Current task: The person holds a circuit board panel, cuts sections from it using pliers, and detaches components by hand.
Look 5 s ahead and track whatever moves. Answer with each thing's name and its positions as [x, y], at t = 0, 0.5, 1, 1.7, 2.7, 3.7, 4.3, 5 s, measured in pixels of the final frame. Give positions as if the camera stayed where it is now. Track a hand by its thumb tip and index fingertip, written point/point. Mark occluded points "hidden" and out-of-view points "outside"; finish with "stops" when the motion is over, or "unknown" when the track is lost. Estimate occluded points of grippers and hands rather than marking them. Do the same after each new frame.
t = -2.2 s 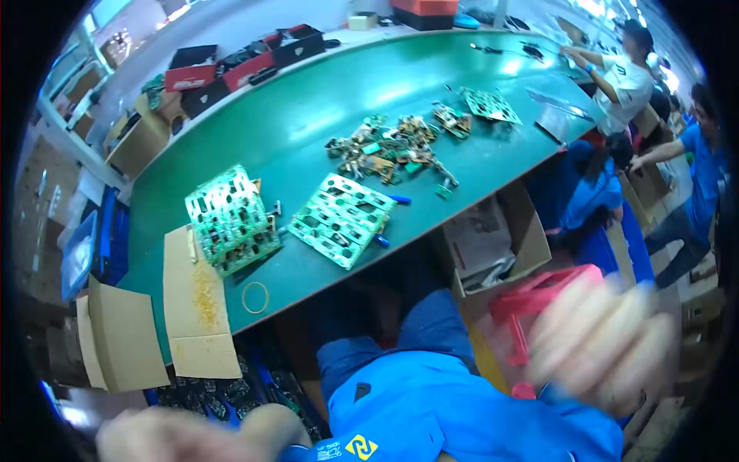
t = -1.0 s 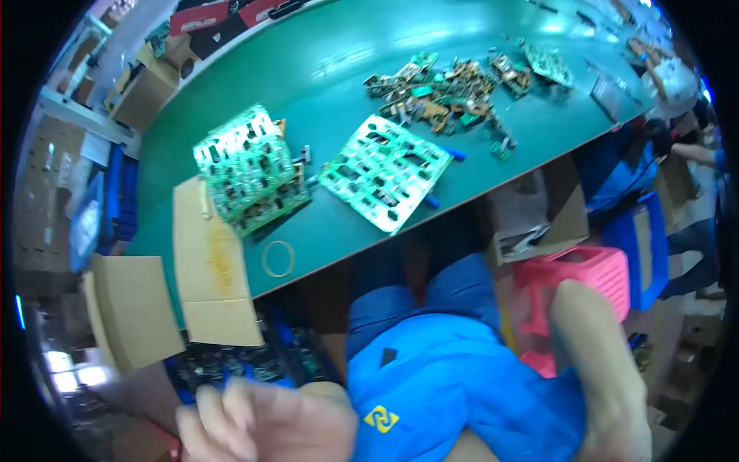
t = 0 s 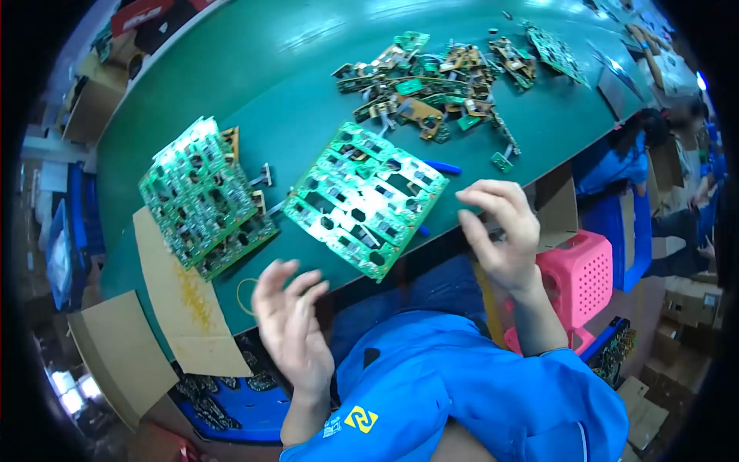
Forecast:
green circuit board panel: [365, 201] [363, 206] [388, 310] [398, 313] [395, 314] [423, 314] [418, 317] [424, 313]
left hand: [301, 299]/[274, 262] [353, 273]/[315, 229] [379, 348]/[370, 304] [373, 339]/[380, 305] [350, 342]/[378, 309] [364, 328]/[358, 286] [386, 318]/[377, 283] [386, 324]/[383, 291]
right hand: [466, 220]/[465, 193] [430, 217]/[430, 178] [449, 326]/[449, 287] [458, 318]/[448, 298] [457, 306]/[443, 294] [478, 277]/[464, 275] [475, 256]/[455, 260] [490, 305]/[478, 303]

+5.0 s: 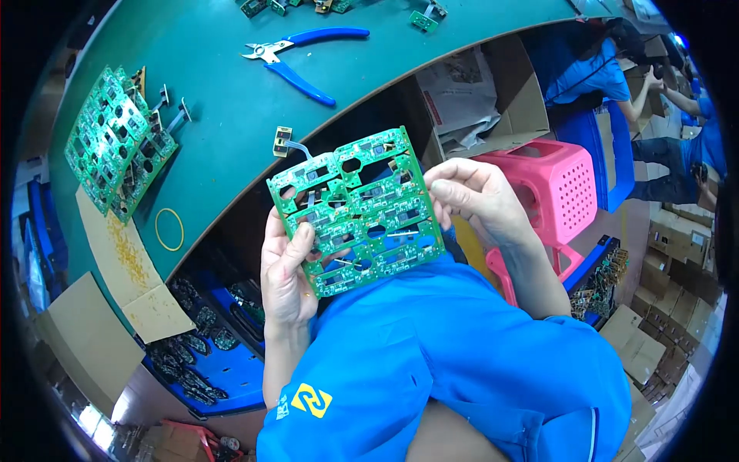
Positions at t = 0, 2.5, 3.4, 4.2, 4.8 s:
green circuit board panel: [357, 213] [137, 131] stops
green circuit board panel: hidden hidden [586, 315] [451, 187] [369, 199]
left hand: [302, 228]/[298, 189] [476, 211]/[464, 235] [400, 193]/[377, 150] [448, 250]/[446, 203] [379, 259]/[352, 193]
right hand: [438, 187]/[423, 188] [576, 297]/[567, 299] [586, 335]/[585, 336] [487, 268]/[486, 273] [439, 176]/[426, 146]

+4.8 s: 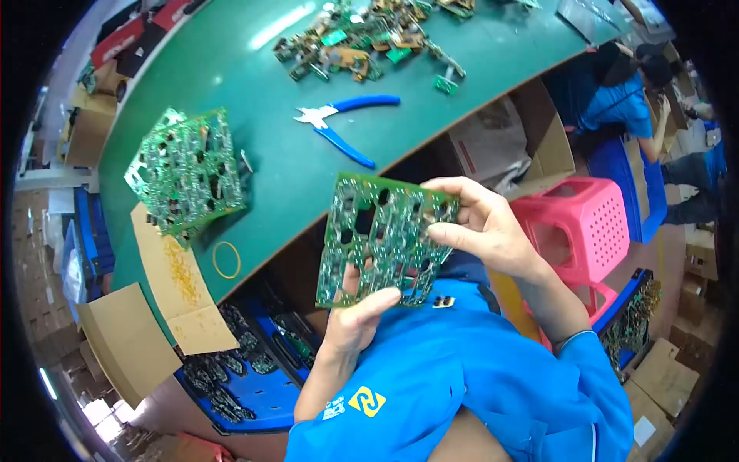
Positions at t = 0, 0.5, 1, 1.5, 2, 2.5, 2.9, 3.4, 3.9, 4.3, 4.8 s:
green circuit board panel: [386, 243] [334, 268] [341, 264] [351, 247] [348, 253] [295, 153] [294, 196] [290, 164] [290, 164] [290, 164] [296, 162]
blue-handled cutting pliers: [338, 119] [338, 119] [364, 107] [442, 258] [434, 257] [437, 226] [414, 242] [411, 253] [417, 202] [343, 155] [352, 172]
left hand: [391, 293]/[372, 237] [315, 313]/[305, 257] [333, 308]/[321, 254] [351, 292]/[325, 238] [354, 297]/[319, 246] [290, 187]/[273, 157] [298, 255]/[292, 239] [346, 260]/[346, 245] [354, 246]/[356, 235] [336, 254]/[327, 226] [297, 206]/[298, 185]
right hand: [441, 222]/[432, 196] [353, 156]/[335, 106] [390, 132]/[361, 98] [456, 274]/[440, 230] [449, 272]/[433, 228] [449, 244]/[439, 191] [428, 254]/[411, 210] [425, 260]/[407, 220] [417, 237]/[399, 201] [346, 174]/[329, 138] [364, 190]/[336, 146]

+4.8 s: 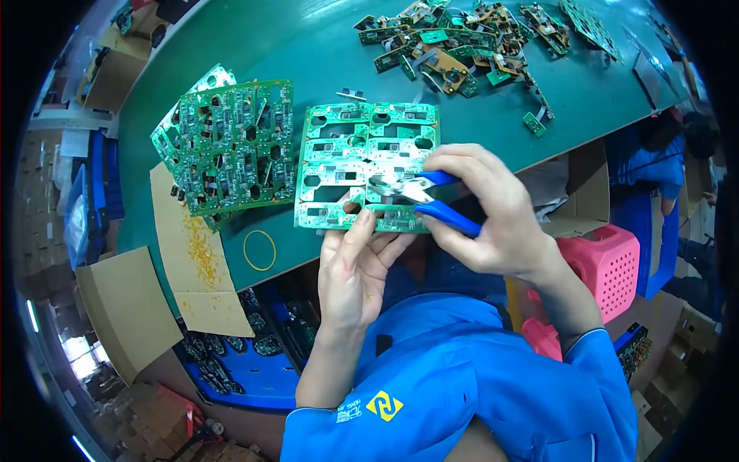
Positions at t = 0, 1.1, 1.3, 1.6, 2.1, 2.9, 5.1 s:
green circuit board panel: [367, 166] [345, 258] [342, 260] [345, 262] [344, 260] [346, 260] hidden
blue-handled cutting pliers: [430, 195] [452, 296] [451, 296] [452, 297] [454, 297] [455, 298] [460, 289]
left hand: [365, 220]/[364, 192] [401, 305]/[358, 281] [403, 303]/[359, 281] stops
right hand: [444, 221]/[431, 170] [464, 313]/[462, 269] [461, 314]/[461, 269] [465, 315]/[462, 271] [468, 313]/[466, 272] [472, 314]/[465, 279] [478, 298]/[471, 263]

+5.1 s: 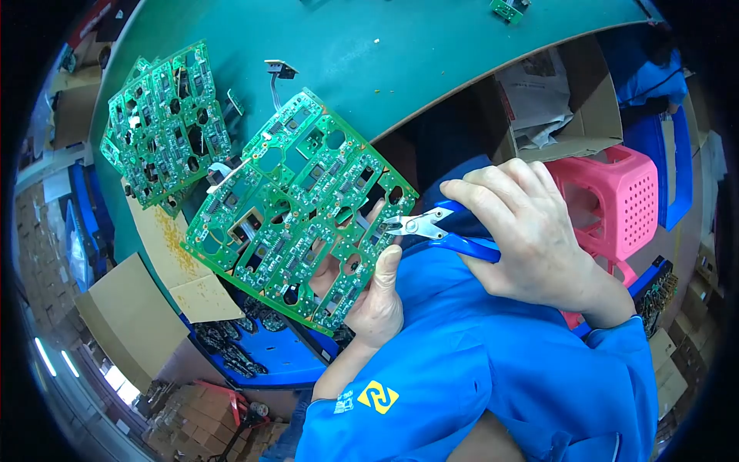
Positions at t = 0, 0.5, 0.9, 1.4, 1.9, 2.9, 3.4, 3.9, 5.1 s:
green circuit board panel: hidden [303, 210] [302, 210] [304, 208] [299, 211] [301, 209] [282, 211] [283, 205] [304, 195]
blue-handled cutting pliers: [445, 228] [446, 228] [448, 221] [450, 229] [440, 226] [448, 225] [454, 134] [394, 55] [394, 55]
right hand: [474, 237]/[452, 190] [477, 233]/[456, 196] [479, 220]/[458, 194] [476, 230]/[458, 199] [475, 235]/[451, 192] [480, 226]/[456, 196] [467, 159]/[483, 108] [395, 119]/[384, 95] [406, 234]/[408, 232]

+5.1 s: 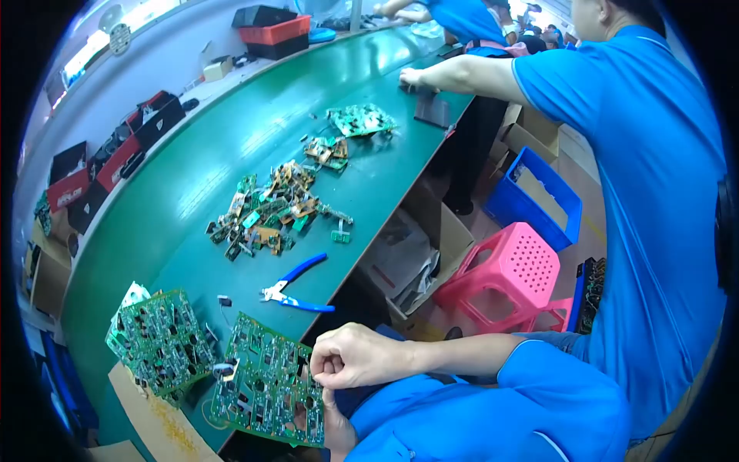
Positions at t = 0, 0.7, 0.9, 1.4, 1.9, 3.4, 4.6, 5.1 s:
green circuit board panel: [269, 381] [267, 377] [267, 377] [269, 371] [283, 367] [290, 372] stops
left hand: [321, 377]/[311, 361] [328, 386]/[282, 386] [328, 385]/[281, 384] [322, 384]/[280, 382] [336, 389]/[293, 378] [342, 394]/[306, 373] [357, 388]/[311, 376] [357, 388]/[311, 376]
right hand: [327, 376]/[329, 375] [331, 367]/[325, 367] [329, 366]/[323, 367] [368, 374]/[368, 372] [329, 359]/[320, 348] [350, 378]/[349, 372] [350, 373]/[351, 371] unknown

